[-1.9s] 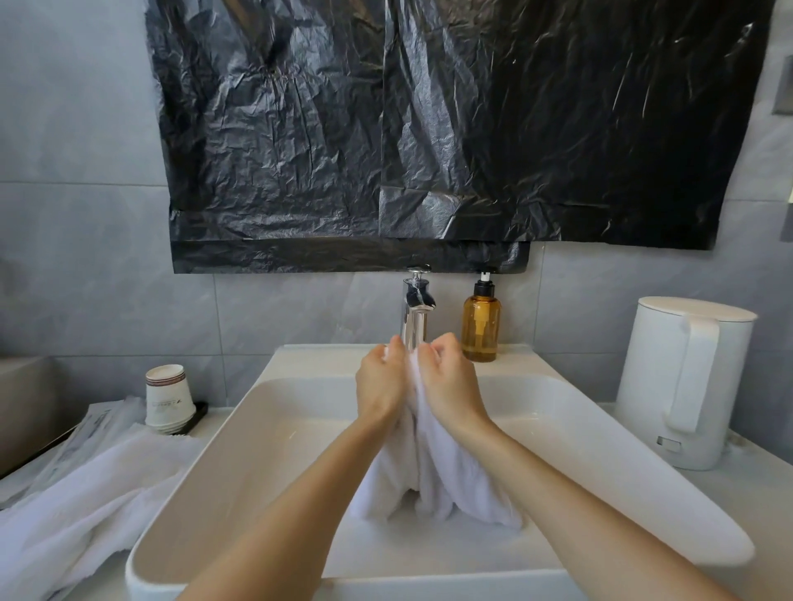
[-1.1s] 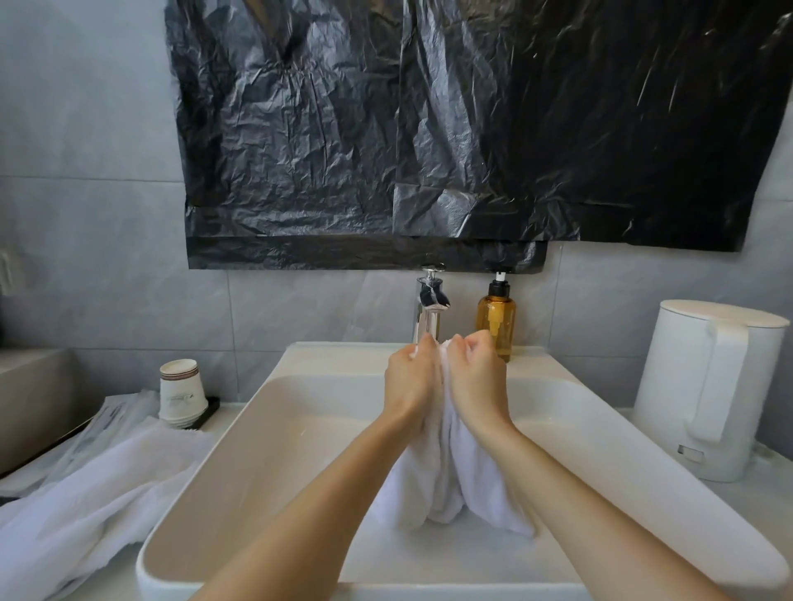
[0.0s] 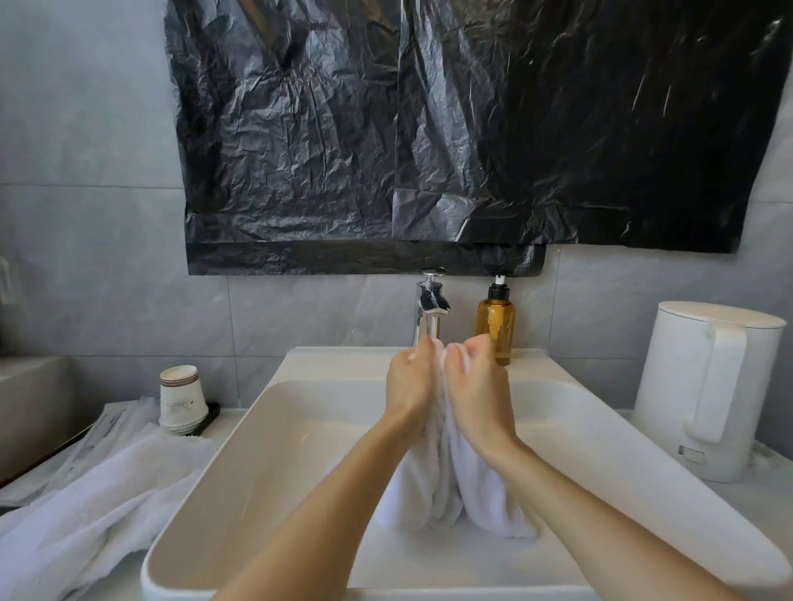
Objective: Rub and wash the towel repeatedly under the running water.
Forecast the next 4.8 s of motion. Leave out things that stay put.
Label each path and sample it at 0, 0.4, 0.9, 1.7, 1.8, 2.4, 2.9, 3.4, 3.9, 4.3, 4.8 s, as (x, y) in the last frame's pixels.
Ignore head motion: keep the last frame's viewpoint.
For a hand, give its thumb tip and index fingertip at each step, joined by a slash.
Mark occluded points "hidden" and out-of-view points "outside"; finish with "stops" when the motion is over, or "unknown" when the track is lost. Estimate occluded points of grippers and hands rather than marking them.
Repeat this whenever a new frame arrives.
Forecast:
left hand: (429, 344)/(443, 369) (418, 340)/(431, 369) (434, 342)/(439, 365) (422, 337)/(407, 363) (426, 337)/(414, 364) (424, 348)/(425, 362) (429, 341)/(430, 356) (420, 343)/(422, 361) (429, 347)/(423, 368) (429, 349)/(430, 368) (409, 349)/(414, 360)
right hand: (451, 344)/(457, 355) (434, 353)/(443, 362) (454, 338)/(457, 355) (437, 350)/(442, 366) (447, 340)/(449, 355) (438, 344)/(444, 360) (448, 341)/(453, 359) (443, 341)/(445, 356) (454, 337)/(455, 352) (448, 344)/(451, 358) (427, 351)/(433, 365)

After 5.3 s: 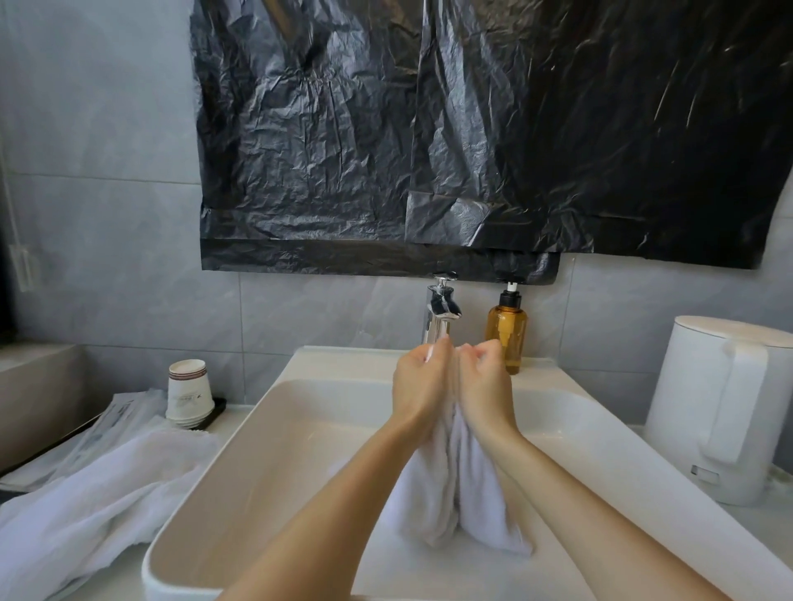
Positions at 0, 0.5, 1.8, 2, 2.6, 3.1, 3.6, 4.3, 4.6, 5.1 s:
white towel: (452, 477) (436, 477) (447, 478) (451, 476) (443, 479) (454, 477) (456, 443) (456, 449) (420, 439) (442, 463)
left hand: (443, 342)/(434, 368) (422, 340)/(416, 367) (427, 346)/(425, 369) (442, 351)/(441, 371) (425, 344)/(419, 368) (441, 348)/(441, 369) (431, 345)/(414, 367) (430, 330)/(444, 339) (359, 320)/(373, 338) (427, 351)/(441, 375)
right hand: (465, 342)/(466, 355) (431, 367)/(444, 381) (446, 353)/(453, 371) (462, 341)/(463, 354) (443, 358)/(447, 375) (467, 341)/(464, 357) (499, 324)/(494, 340) (470, 341)/(484, 374) (449, 382)/(450, 401) (466, 336)/(469, 374)

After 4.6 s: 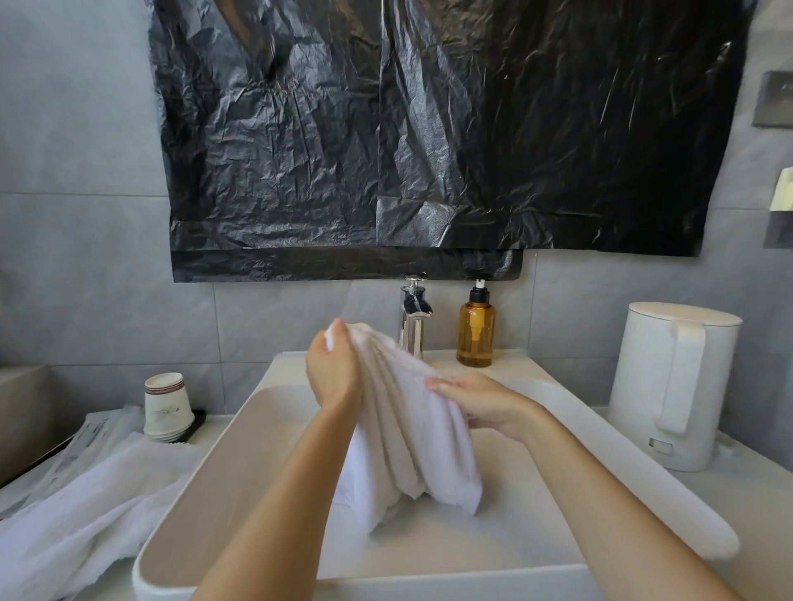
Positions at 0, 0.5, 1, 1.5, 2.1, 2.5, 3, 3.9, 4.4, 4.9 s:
white towel: (399, 434) (420, 454) (420, 454) (416, 457) (421, 456) (405, 459) (413, 456) (420, 456) (414, 454) (414, 460)
left hand: (334, 324)/(349, 340) (401, 349)/(415, 372) (406, 345)/(417, 367) (407, 338)/(414, 367) (420, 346)/(420, 373) (403, 345)/(407, 370) (407, 347)/(408, 373) (423, 340)/(426, 367) (419, 346)/(425, 374) (419, 351)/(420, 372)
right hand: (424, 378)/(426, 396) (436, 333)/(440, 369) (443, 327)/(443, 360) (422, 339)/(432, 367) (439, 340)/(441, 366) (416, 344)/(426, 376) (436, 331)/(428, 359) (449, 337)/(442, 362) (438, 337)/(431, 363) (441, 338)/(434, 367)

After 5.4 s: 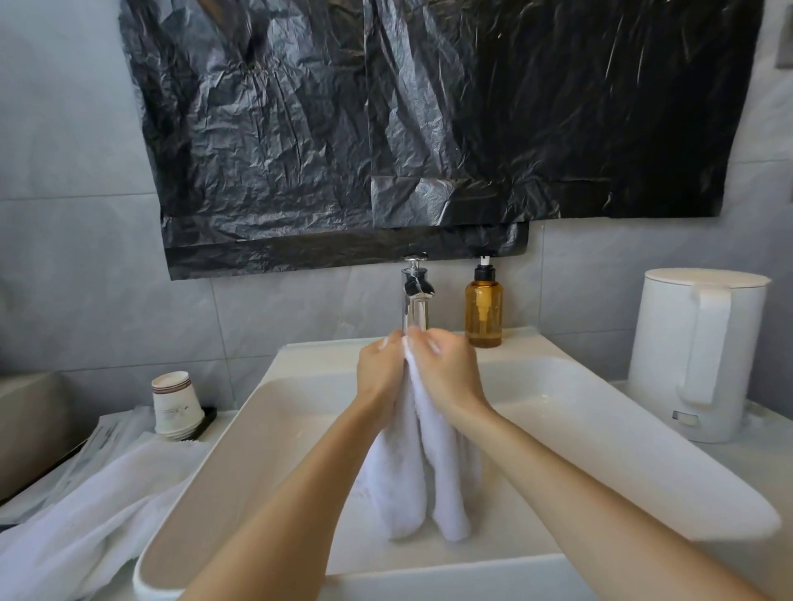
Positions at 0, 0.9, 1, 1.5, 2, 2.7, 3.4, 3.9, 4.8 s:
white towel: (414, 451) (423, 450) (428, 447) (439, 441) (442, 435) (403, 429) (412, 426) (415, 442) (424, 436)
left hand: (407, 336)/(416, 353) (410, 337)/(417, 354) (426, 336)/(438, 356) (437, 326)/(442, 351) (491, 389)/(470, 348) (391, 338)/(390, 343) (403, 321)/(407, 344) (417, 335)/(432, 358) (428, 328)/(438, 358)
right hand: (416, 328)/(426, 360) (419, 337)/(442, 363) (441, 322)/(452, 347) (480, 313)/(470, 341) (502, 279)/(499, 325) (442, 348)/(435, 346) (443, 328)/(451, 333) (433, 329)/(432, 351) (458, 320)/(460, 344)

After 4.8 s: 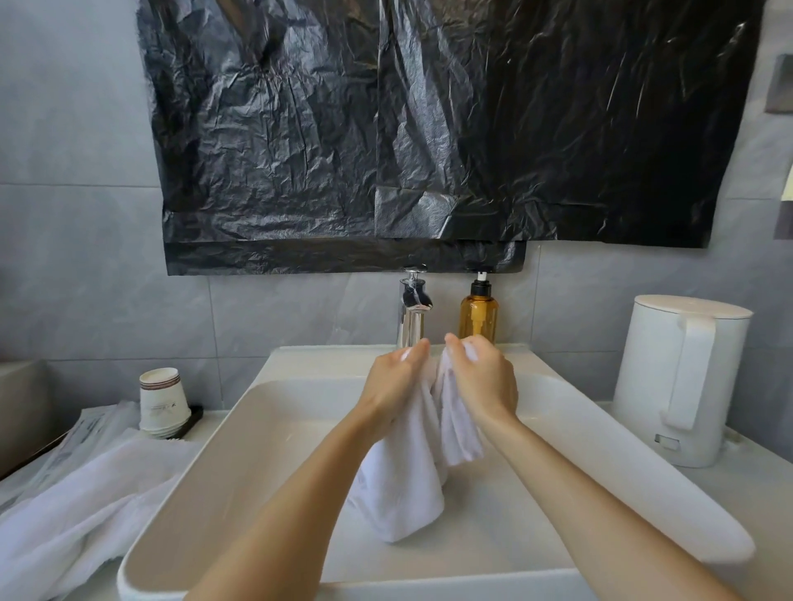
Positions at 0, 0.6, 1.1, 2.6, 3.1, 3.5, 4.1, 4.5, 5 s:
white towel: (414, 446) (419, 450) (413, 450) (419, 455) (416, 454) (410, 454) (407, 447) (404, 431) (445, 424)
left hand: (424, 338)/(433, 369) (429, 325)/(428, 364) (413, 332)/(423, 361) (425, 332)/(431, 366) (416, 340)/(422, 371) (412, 342)/(415, 368) (408, 318)/(412, 349) (394, 313)/(403, 325) (450, 378)/(442, 352)
right hand: (454, 332)/(455, 357) (458, 328)/(459, 349) (437, 331)/(437, 355) (445, 339)/(448, 371) (447, 331)/(447, 362) (439, 337)/(440, 369) (455, 336)/(456, 348) (436, 345)/(441, 373) (489, 307)/(470, 321)

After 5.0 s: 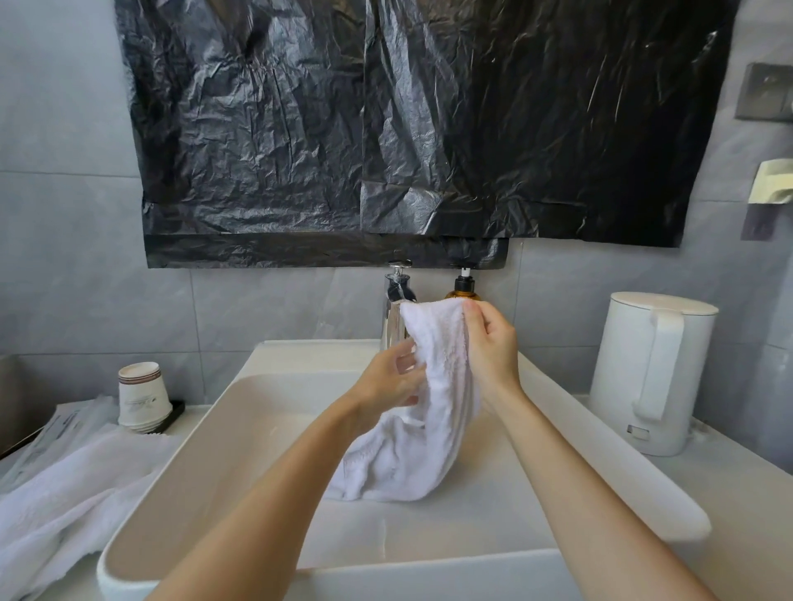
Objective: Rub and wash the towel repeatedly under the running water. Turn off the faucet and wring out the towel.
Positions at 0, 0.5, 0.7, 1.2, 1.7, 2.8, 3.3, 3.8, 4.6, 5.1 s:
white towel: (428, 415) (422, 422) (424, 407) (425, 372) (411, 429) (405, 442) (407, 448) (422, 425) (398, 430) (417, 436)
left hand: (433, 370)/(426, 346) (415, 371)/(421, 367) (393, 346)/(392, 351) (356, 263)/(350, 267) (377, 336)/(366, 353) (380, 333)/(379, 345) (384, 355)/(392, 357) (427, 400)/(421, 404) (393, 324)/(390, 351) (408, 345)/(400, 348)
right hand: (471, 301)/(453, 315) (453, 320)/(439, 328) (494, 306)/(480, 322) (477, 218)/(483, 245) (451, 309)/(461, 329) (390, 252)/(386, 237) (386, 343)/(396, 350) (456, 305)/(450, 300) (399, 332)/(402, 353) (422, 331)/(424, 348)

